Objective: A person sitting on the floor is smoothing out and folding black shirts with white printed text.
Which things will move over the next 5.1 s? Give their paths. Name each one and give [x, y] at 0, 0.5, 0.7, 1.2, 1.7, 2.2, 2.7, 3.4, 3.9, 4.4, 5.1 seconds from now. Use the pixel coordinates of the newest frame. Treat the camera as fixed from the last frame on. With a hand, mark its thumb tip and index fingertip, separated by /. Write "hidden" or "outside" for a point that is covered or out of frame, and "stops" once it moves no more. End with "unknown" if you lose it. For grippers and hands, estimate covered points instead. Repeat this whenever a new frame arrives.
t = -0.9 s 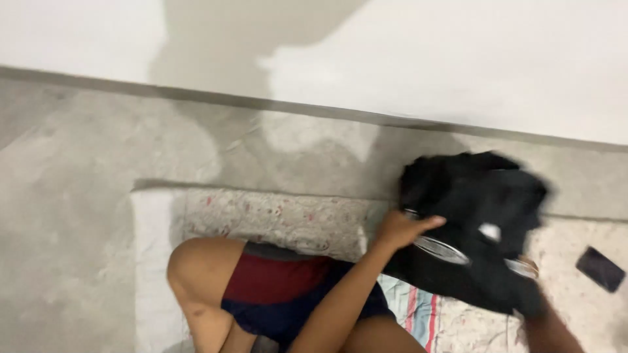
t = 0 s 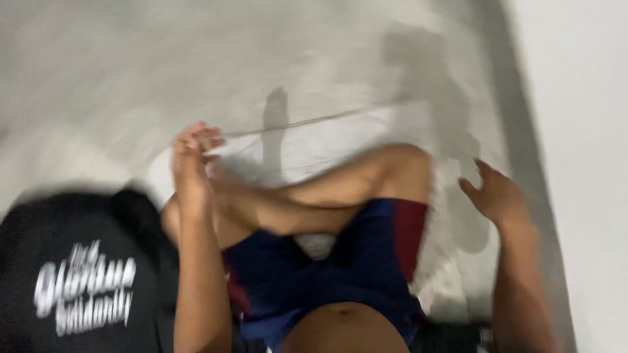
black long-sleeve shirt with white lettering: [83, 279] [94, 252] [81, 250] [69, 251] [75, 243] [103, 236] [119, 187] [393, 37] [393, 44] [385, 53] [359, 61]
left hand: [201, 147]/[209, 136] [193, 268]/[184, 271] [183, 252]/[156, 259] [152, 200]/[143, 198] [168, 179]/[168, 171] [121, 281]/[104, 307] [128, 223]/[122, 243] [343, 90]/[329, 86] [331, 120]/[316, 109] [333, 120]/[326, 128] [295, 88]/[269, 90]
right hand: [459, 188]/[477, 170] [145, 187]/[141, 167] [175, 194]/[181, 169] [166, 174]/[170, 177] [152, 147]/[160, 173] [155, 136]/[158, 144] [164, 111]/[182, 103] [376, 132]/[364, 136] [390, 90]/[387, 84] [402, 116]/[408, 115] [385, 94]/[390, 83]

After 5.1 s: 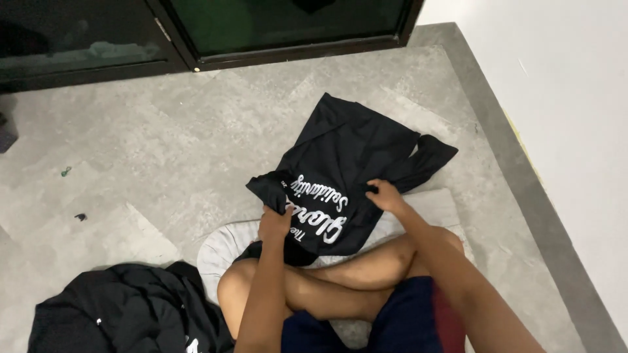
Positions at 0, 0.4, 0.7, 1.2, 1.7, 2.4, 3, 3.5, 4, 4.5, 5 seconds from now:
black long-sleeve shirt with white lettering: [339, 176] [335, 172] [339, 169] [348, 180] [346, 185] [341, 205] [345, 190] [344, 205] [346, 209] [350, 212] [343, 193]
left hand: [290, 205]/[268, 210] [293, 208]/[273, 201] [298, 199]/[285, 194] [292, 192]/[266, 185] [287, 215]/[263, 218] [310, 232]/[302, 229] [337, 265]/[335, 261] [282, 211]/[287, 221] [248, 207]/[231, 203] [275, 189]/[269, 190] [261, 171]/[249, 160]
right hand: [366, 193]/[368, 183] [375, 167]/[379, 149] [384, 162]/[389, 155] [415, 182]/[416, 178] [333, 244]/[326, 223] [321, 200]/[313, 197] [270, 182]/[268, 181] [334, 161]/[343, 147] [401, 201]/[405, 193] [421, 178]/[427, 170] [435, 150]/[441, 139]

